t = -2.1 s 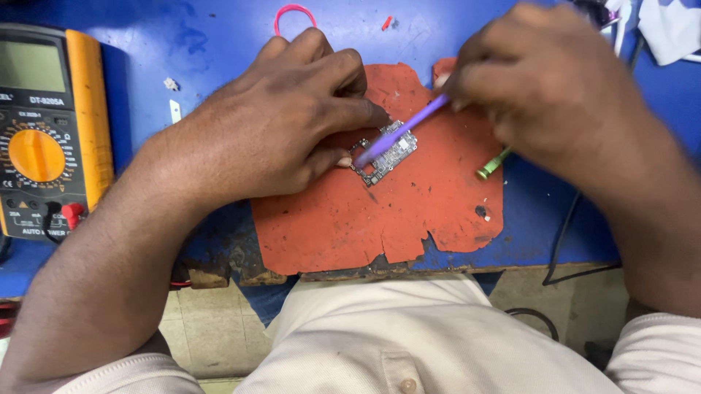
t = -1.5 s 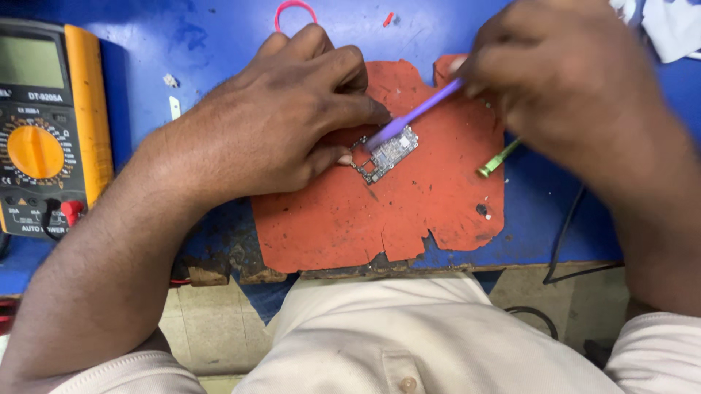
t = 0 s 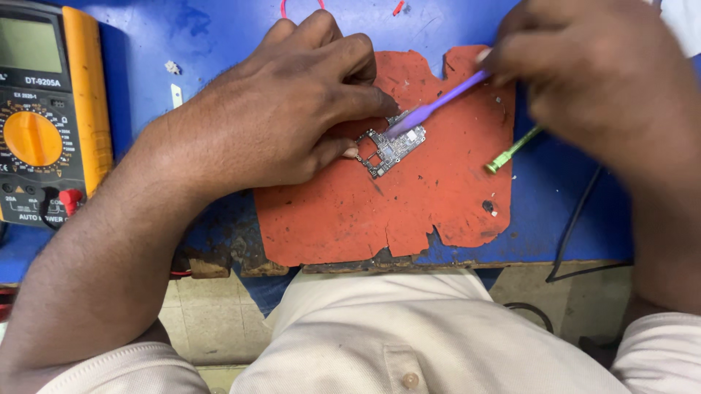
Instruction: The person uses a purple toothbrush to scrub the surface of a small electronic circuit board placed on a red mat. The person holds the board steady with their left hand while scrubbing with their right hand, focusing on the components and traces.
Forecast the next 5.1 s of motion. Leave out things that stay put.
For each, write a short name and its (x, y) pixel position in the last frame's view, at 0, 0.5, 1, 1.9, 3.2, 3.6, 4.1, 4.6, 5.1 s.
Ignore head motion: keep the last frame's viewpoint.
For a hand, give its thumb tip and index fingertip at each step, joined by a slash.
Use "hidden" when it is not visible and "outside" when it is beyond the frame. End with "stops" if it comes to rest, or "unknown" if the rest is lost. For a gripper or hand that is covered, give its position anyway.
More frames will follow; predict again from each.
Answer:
purple toothbrush: (442, 100) (438, 120) (427, 137) (451, 107) (432, 103) (413, 120) (443, 95) (419, 118) (433, 103)
right hand: (508, 68)/(491, 73) (511, 91)/(485, 90) (507, 116)/(473, 104) (525, 72)/(497, 74) (491, 84)/(482, 85) (488, 96)/(475, 93) (514, 69)/(486, 68) (498, 97)/(479, 100) (495, 79)/(483, 77)

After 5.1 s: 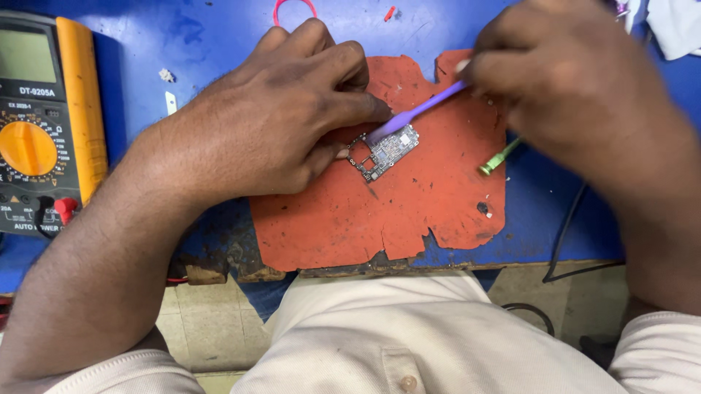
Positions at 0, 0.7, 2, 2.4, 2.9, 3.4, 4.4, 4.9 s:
purple toothbrush: (425, 106) (428, 106) (432, 107) (411, 126) (423, 120) (416, 124) (426, 134) (410, 129)
right hand: (486, 81)/(474, 80) (468, 78)/(474, 76) (498, 77)/(474, 73) (495, 109)/(464, 101) (490, 95)/(472, 93) (493, 107)/(466, 98) (501, 115)/(473, 105) (489, 115)/(459, 102)

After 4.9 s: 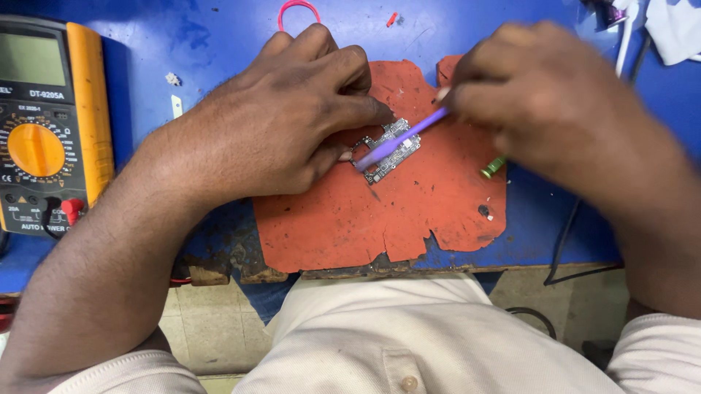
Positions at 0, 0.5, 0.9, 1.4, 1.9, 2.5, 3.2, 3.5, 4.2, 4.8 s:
purple toothbrush: (412, 131) (413, 121) (406, 130) (437, 101) (409, 127) (408, 128) (406, 130) (414, 121) (407, 130) (432, 112)
right hand: (490, 118)/(460, 105) (478, 94)/(464, 94) (491, 118)/(458, 111) (495, 73)/(481, 70) (496, 111)/(467, 106) (492, 114)/(463, 109) (489, 116)/(458, 111) (495, 104)/(467, 99) (492, 120)/(458, 110) (503, 87)/(484, 87)

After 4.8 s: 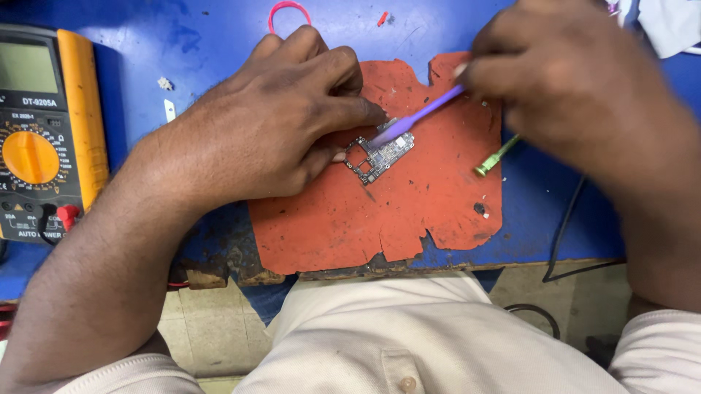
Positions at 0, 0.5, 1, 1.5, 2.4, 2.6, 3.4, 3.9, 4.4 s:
purple toothbrush: (425, 112) (405, 131) (428, 111) (407, 132) (407, 134) (437, 111) (404, 154) (445, 112) (404, 145)
right hand: (496, 85)/(477, 86) (484, 126)/(455, 106) (496, 84)/(476, 79) (487, 128)/(455, 107) (489, 119)/(453, 111) (508, 80)/(478, 75) (486, 164)/(457, 134) (507, 79)/(482, 76) (489, 141)/(454, 129)

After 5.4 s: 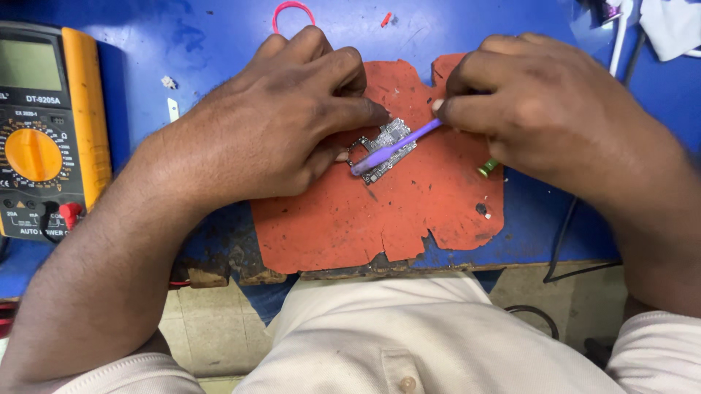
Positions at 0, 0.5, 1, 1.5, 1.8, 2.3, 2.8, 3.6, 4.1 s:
purple toothbrush: (409, 139) (434, 110) (406, 137) (436, 104) (437, 100) (405, 129) (441, 100) (405, 130) (419, 113)
right hand: (484, 134)/(460, 124) (498, 83)/(479, 76) (486, 134)/(461, 122) (508, 79)/(482, 74) (501, 77)/(481, 70) (493, 119)/(466, 105) (512, 74)/(484, 66) (486, 138)/(456, 112) (490, 107)/(474, 94)

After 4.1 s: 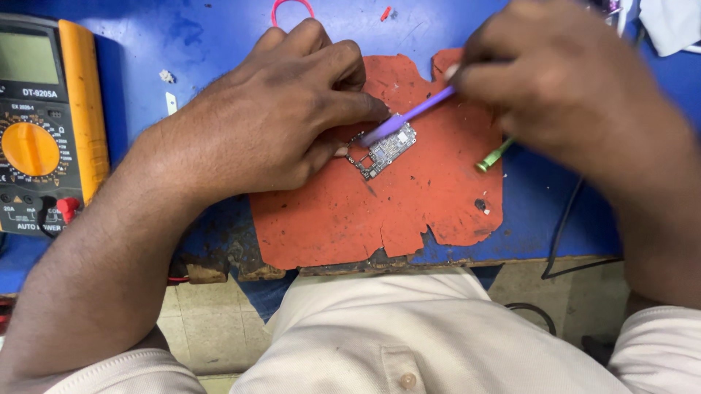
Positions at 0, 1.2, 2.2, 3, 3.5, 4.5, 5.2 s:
purple toothbrush: (417, 111) (437, 103) (413, 113) (419, 111) (402, 127) (414, 126) (434, 119)
right hand: (488, 105)/(472, 91) (503, 77)/(478, 66) (486, 97)/(465, 91) (494, 101)/(469, 89) (481, 113)/(457, 101) (489, 112)/(465, 101) (504, 92)/(472, 85)

